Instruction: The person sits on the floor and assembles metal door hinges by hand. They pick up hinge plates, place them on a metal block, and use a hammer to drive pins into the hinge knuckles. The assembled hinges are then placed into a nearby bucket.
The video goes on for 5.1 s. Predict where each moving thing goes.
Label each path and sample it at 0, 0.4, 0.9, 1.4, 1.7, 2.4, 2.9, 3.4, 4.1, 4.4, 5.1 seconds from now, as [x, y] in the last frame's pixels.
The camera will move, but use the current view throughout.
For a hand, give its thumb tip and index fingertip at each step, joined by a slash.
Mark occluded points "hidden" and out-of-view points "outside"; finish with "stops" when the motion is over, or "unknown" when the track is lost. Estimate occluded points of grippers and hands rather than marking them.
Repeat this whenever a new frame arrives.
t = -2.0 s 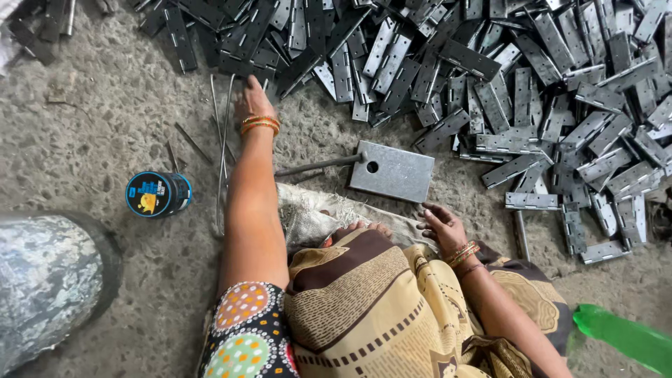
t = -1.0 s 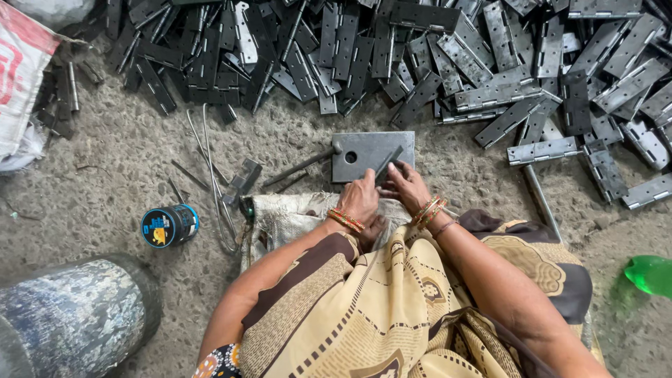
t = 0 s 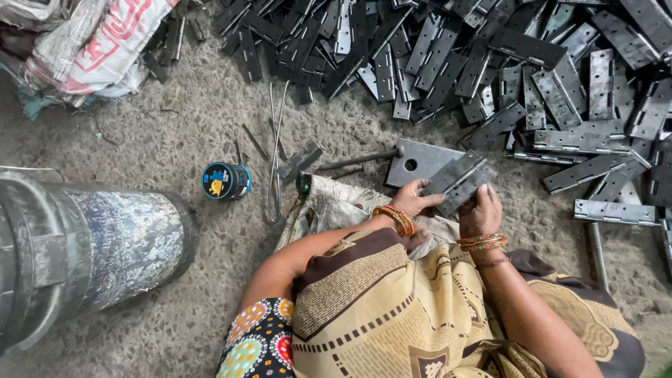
dark steel hinge: [459, 184] [451, 162] [406, 149] hidden hidden hidden hidden hidden hidden hidden hidden
dark steel hinge: [344, 73] [344, 73] [344, 73] [344, 73] [344, 73] [347, 74] [389, 63] [442, 157] [459, 171] [458, 173] [465, 171]
metal rod hammer: [360, 160] [360, 160] [360, 160] [360, 160] [360, 160] [360, 160] [360, 160] [360, 160] [360, 160] [360, 160] [344, 158]
left hand: [442, 195]/[432, 179] [425, 153]/[444, 125] [393, 132]/[407, 116] [422, 246]/[428, 233] [194, 74]/[192, 64] [334, 100]/[331, 87] [390, 93]/[390, 89] [424, 180]/[421, 171] [447, 190]/[445, 174] [445, 193]/[446, 168] [394, 166]/[390, 154]
right hand: [484, 183]/[474, 182] [507, 181]/[474, 174] [507, 183]/[482, 177] [499, 186]/[474, 183] [509, 194]/[482, 192] [497, 179]/[468, 183] [474, 168]/[445, 172] [453, 175]/[444, 175] [465, 173]/[449, 178] [464, 176]/[451, 183] [457, 175]/[472, 166]

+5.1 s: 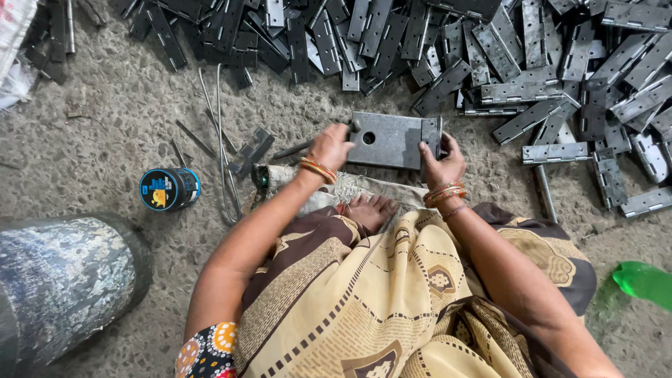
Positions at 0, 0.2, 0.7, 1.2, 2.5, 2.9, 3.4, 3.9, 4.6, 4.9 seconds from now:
dark steel hinge: [430, 139] [403, 137] [399, 138] [425, 146] [423, 109] [424, 118] [439, 118] [446, 123] stops
metal rod hammer: [299, 147] [328, 141] [327, 113] [418, 124] [406, 60] [416, 110] [438, 98] [431, 131] [428, 121] [449, 57]
left hand: [355, 144]/[349, 131] [300, 151]/[298, 144] [311, 123]/[307, 122] [401, 139]/[399, 141] [396, 107]/[393, 111] [387, 143]/[373, 146] [400, 115]/[388, 123] [395, 136]/[384, 134] [396, 136]/[384, 136] [403, 102]/[397, 100]
right hand: [422, 143]/[437, 131] [409, 149]/[411, 131] [414, 155]/[419, 149] [432, 163]/[437, 159] [439, 128]/[444, 125] [439, 121]/[450, 116] [443, 134]/[459, 126] [454, 131]/[465, 126] stops

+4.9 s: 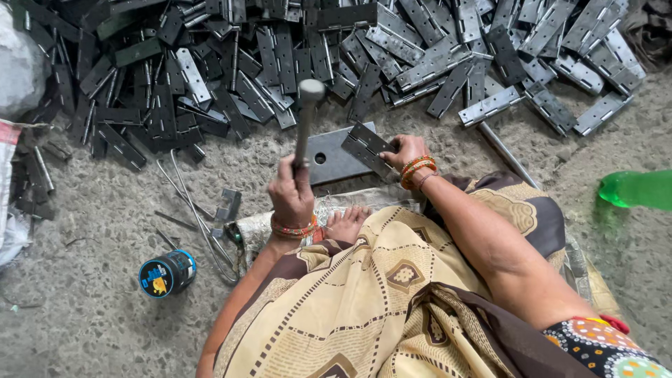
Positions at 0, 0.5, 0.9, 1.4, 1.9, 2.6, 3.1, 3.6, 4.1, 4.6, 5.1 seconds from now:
dark steel hinge: [371, 151] [382, 141] [385, 150] [387, 149] [383, 149] [351, 150] [335, 154] [333, 154] [343, 145] [394, 145] [430, 133]
metal rod hammer: [304, 131] [332, 166] [333, 166] [333, 168] [339, 167] [317, 160] [65, 265] [287, 122] [313, 153] [283, 140] [277, 160]
left hand: [304, 166]/[303, 164] [326, 188]/[316, 190] [325, 188]/[313, 192] [326, 187]/[317, 192] [334, 199]/[322, 203] [309, 182]/[302, 184] [172, 236]/[162, 214] [280, 165]/[272, 149] [307, 182]/[301, 167] [274, 156]/[277, 155] [281, 143]/[268, 118]
right hand: [382, 156]/[391, 146] [397, 148]/[401, 139] [383, 147]/[381, 136] [383, 151]/[388, 136] [378, 162]/[382, 146] [356, 149]/[353, 138] [337, 159]/[331, 144] [336, 157]/[330, 142] [345, 145]/[344, 135] [404, 121]/[402, 124] [427, 120]/[420, 123]

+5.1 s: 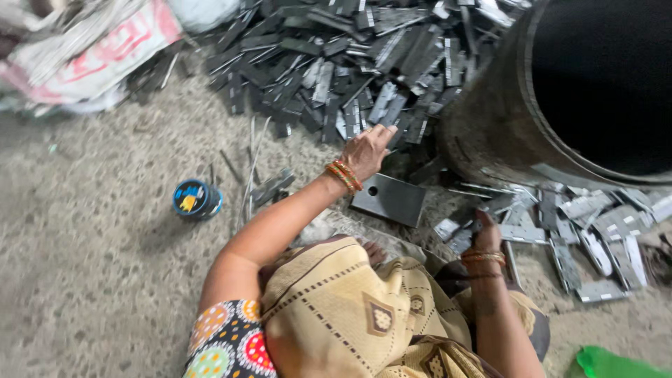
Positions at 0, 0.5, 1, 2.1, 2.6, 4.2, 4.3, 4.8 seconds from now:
dark steel hinge: [478, 220] [474, 221] [472, 211] [491, 212] [496, 199] hidden hidden hidden
large worn gray bucket: [567, 100] [567, 100] [561, 72] [126, 140] [67, 157] [271, 113] stops
left hand: [386, 151]/[393, 129] [546, 110]/[608, 95] [471, 99]/[469, 102] [75, 120]/[80, 120] [138, 107]/[121, 82] unknown
right hand: [481, 209]/[474, 209] [475, 215]/[474, 223] [474, 204]/[477, 219] [490, 190]/[492, 195] [496, 181]/[496, 188] [456, 220]/[454, 217] [451, 215]/[449, 213] [434, 197]/[431, 196]

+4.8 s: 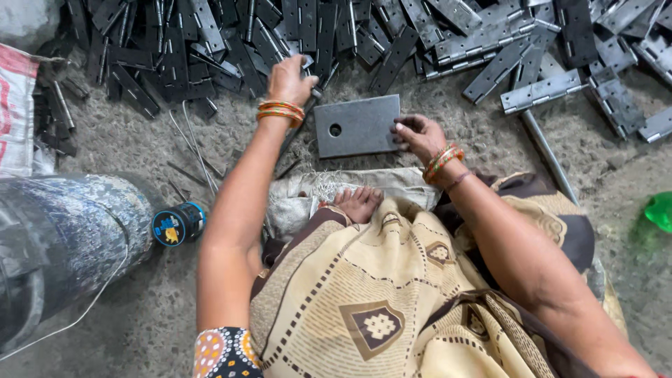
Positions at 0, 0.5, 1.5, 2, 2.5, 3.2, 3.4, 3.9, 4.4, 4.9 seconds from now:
gray steel hinge: [295, 58] [312, 58] [354, 124] [382, 128] [377, 137] [371, 136] [372, 134] [371, 134] [371, 136] [367, 130]
dark steel hinge: hidden hidden [289, 76] [289, 76] [289, 76] [289, 76] [289, 76] [290, 98] [290, 117] [248, 84]
left hand: [316, 78]/[301, 56] [314, 82]/[309, 61] [343, 148]/[341, 137] [376, 155]/[372, 144] [360, 152]/[358, 144] [301, 109]/[294, 105] [298, 95]/[285, 86] [294, 93]/[285, 88] [275, 123]/[277, 124] [273, 90]/[261, 82]
right hand: [398, 125]/[396, 121] [387, 129]/[384, 125] [368, 142]/[367, 140] [393, 125]/[376, 126] [397, 127]/[386, 135] [388, 140]/[394, 123] [389, 136]/[395, 119] [391, 130]/[395, 112] [387, 129]/[385, 113] [384, 129]/[379, 116]

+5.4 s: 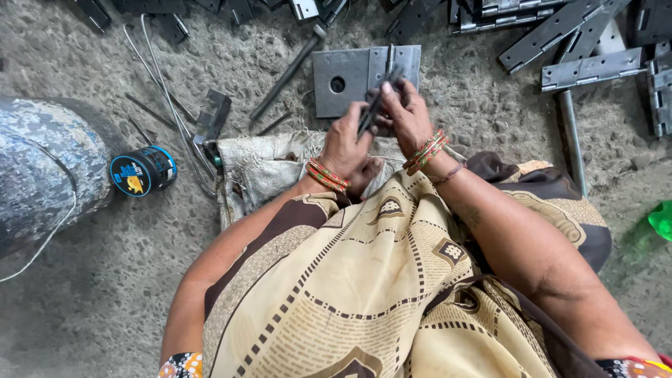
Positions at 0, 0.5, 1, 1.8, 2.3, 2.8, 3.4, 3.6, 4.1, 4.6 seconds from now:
dark steel hinge: [379, 102] [404, 97] [387, 104] [368, 67] stops
gray steel hinge: [304, 8] [304, 8] [304, 8] [308, 6] [288, 21] [269, 35] outside outside [381, 76] [392, 74]
left hand: [373, 128]/[367, 106] [390, 127]/[387, 116] [368, 119]/[377, 121] [319, 15]/[304, 7] [309, 8]/[302, 0] [250, 56]/[246, 42] outside [253, 16]/[211, 1] [367, 104]/[365, 92] [373, 98]/[370, 91]
right hand: [389, 90]/[388, 81] [415, 87]/[401, 77] [418, 81]/[402, 85] [417, 78]/[418, 62] [410, 77]/[408, 62] [409, 74]/[403, 61] [414, 72]/[406, 60] [412, 73]/[404, 61] [393, 77]/[392, 68] [389, 80]/[389, 70]

